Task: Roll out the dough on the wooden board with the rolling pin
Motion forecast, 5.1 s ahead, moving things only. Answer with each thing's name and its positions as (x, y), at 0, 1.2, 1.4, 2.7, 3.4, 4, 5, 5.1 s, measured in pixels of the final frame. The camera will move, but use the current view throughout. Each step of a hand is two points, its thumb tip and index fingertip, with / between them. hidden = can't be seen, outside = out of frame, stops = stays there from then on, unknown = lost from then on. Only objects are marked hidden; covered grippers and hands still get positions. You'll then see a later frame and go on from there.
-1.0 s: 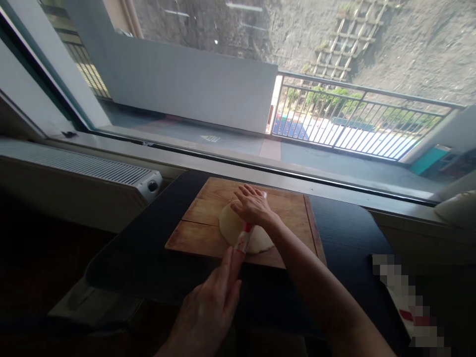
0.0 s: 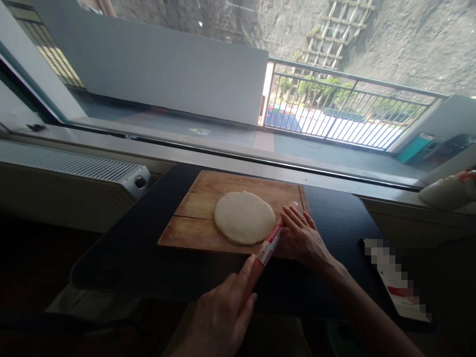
wooden rolling pin with red and white label: (266, 252) (233, 221) (246, 239) (247, 247) (230, 236) (231, 238) (232, 230) (227, 223)
left hand: (249, 294)/(253, 257) (210, 245)/(207, 230) (217, 267)/(218, 243) (221, 276)/(223, 248) (210, 248)/(211, 229) (212, 247)/(215, 233) (209, 258)/(211, 236) (205, 255)/(204, 232)
right hand: (281, 227)/(277, 212) (246, 202)/(244, 202) (269, 235)/(267, 215) (270, 235)/(264, 218) (252, 235)/(253, 215) (249, 237)/(253, 215) (236, 194)/(237, 188) (223, 183)/(226, 181)

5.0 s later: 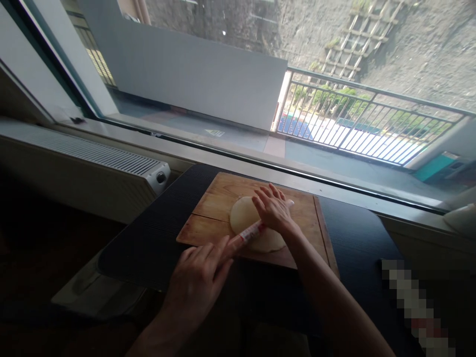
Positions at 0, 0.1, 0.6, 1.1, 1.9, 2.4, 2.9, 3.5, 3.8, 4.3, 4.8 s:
wooden rolling pin with red and white label: (249, 234) (243, 226) (266, 248) (256, 235) (252, 230) (236, 218) (250, 229) (257, 230) (249, 232) (253, 231) (263, 209)
left hand: (227, 260)/(230, 237) (222, 256)/(223, 233) (237, 286)/(247, 255) (234, 273)/(243, 244) (236, 266)/(240, 237) (226, 256)/(223, 229) (253, 279)/(258, 251) (259, 285)/(269, 261) (254, 285)/(267, 260) (246, 296)/(258, 268) (267, 190)/(265, 186)
right hand: (255, 198)/(254, 192) (242, 186)/(244, 184) (283, 221)/(276, 210) (261, 199)/(257, 194) (264, 199)/(257, 196) (226, 185)/(227, 180) (240, 195)/(235, 189) (247, 198)/(242, 189) (227, 199)/(225, 185) (232, 199)/(230, 180) (283, 224)/(278, 211)

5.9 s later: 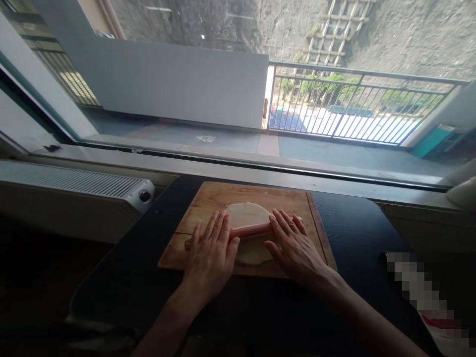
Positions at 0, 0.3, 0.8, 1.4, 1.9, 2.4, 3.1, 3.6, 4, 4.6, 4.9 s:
wooden rolling pin with red and white label: (246, 231) (247, 210) (247, 218) (246, 228) (247, 225) (239, 208) (240, 216) (243, 214) (248, 221) (258, 216) (248, 214)
left hand: (236, 232)/(230, 211) (241, 186)/(229, 177) (239, 205)/(229, 190) (232, 226)/(224, 205) (233, 211)/(225, 197) (227, 197)/(219, 189) (228, 215)/(226, 208) (238, 217)/(237, 208) (248, 233)/(253, 212) (263, 239)/(267, 218) (254, 237)/(260, 219)
right hand: (267, 238)/(268, 214) (261, 204)/(268, 194) (264, 224)/(268, 208) (264, 241)/(267, 217) (260, 239)/(265, 216) (247, 190)/(252, 189) (251, 203)/(253, 204) (256, 200)/(255, 200) (293, 209)/(288, 197) (322, 219)/(316, 209) (333, 221)/(325, 209)

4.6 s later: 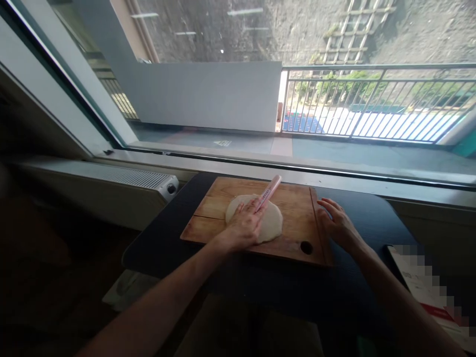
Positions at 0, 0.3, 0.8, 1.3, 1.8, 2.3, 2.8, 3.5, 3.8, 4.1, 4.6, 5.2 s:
wooden rolling pin with red and white label: (260, 203) (252, 201) (247, 218) (252, 232) (235, 220) (242, 219) (256, 230) (259, 231) (237, 218) (251, 226) (231, 219) (257, 223)
left hand: (263, 222)/(268, 206) (256, 221)/(262, 207) (237, 243)/(244, 223) (235, 269)/(238, 249) (219, 259)/(217, 243) (222, 256)/(218, 242) (236, 272)/(237, 251) (244, 273)/(245, 252) (221, 260)/(220, 246) (238, 273)/(238, 253) (222, 273)/(222, 257) (204, 227)/(210, 217)
right hand: (320, 209)/(316, 201) (329, 210)/(324, 201) (259, 189)/(257, 182) (248, 222)/(245, 212) (216, 208)/(221, 197) (221, 208)/(228, 196) (249, 228)/(252, 213) (260, 230)/(260, 213) (211, 208)/(218, 195) (240, 221)/(240, 211) (194, 213)/(197, 202) (240, 216)/(242, 202)

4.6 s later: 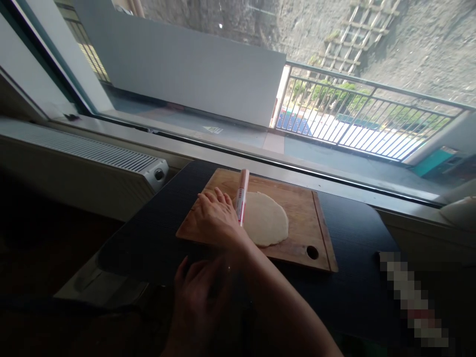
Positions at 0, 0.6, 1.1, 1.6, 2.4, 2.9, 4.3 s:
wooden rolling pin with red and white label: (239, 218) (265, 224) (278, 231) (293, 236) (291, 218) (293, 230) (290, 230)
left hand: (231, 278)/(231, 261) (218, 227)/(223, 216) (284, 194)/(280, 200) (274, 217)/(274, 203) (280, 196)/(274, 189) (279, 225)/(275, 205) (275, 239)/(278, 218)
right hand: (199, 208)/(200, 196) (249, 215)/(250, 200) (291, 260)/(277, 235) (295, 260)/(292, 233) (294, 210)/(296, 199) (292, 239)/(293, 216) (294, 236)/(292, 215)

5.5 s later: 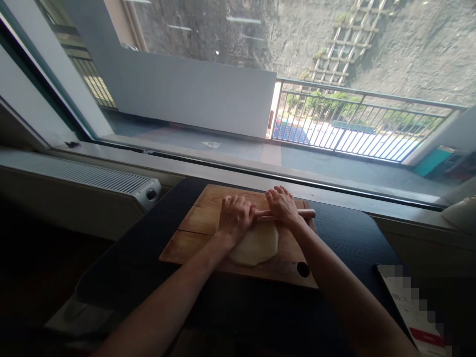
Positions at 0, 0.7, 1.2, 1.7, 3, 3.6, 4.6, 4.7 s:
wooden rolling pin with red and white label: (266, 215) (218, 236) (214, 247) (215, 257) (207, 246) (201, 240) (207, 251) (203, 245)
left hand: (256, 205)/(250, 208) (203, 250)/(194, 252) (194, 265)/(198, 248) (188, 279)/(199, 254) (180, 271)/(188, 248) (177, 259)/(185, 241) (176, 271)/(190, 250) (173, 266)/(185, 247)
right hand: (269, 194)/(269, 195) (236, 195)/(239, 192) (242, 211)/(240, 204) (250, 231)/(244, 217) (228, 206)/(227, 198) (224, 198)/(226, 194) (243, 227)/(240, 209) (230, 210)/(230, 199)

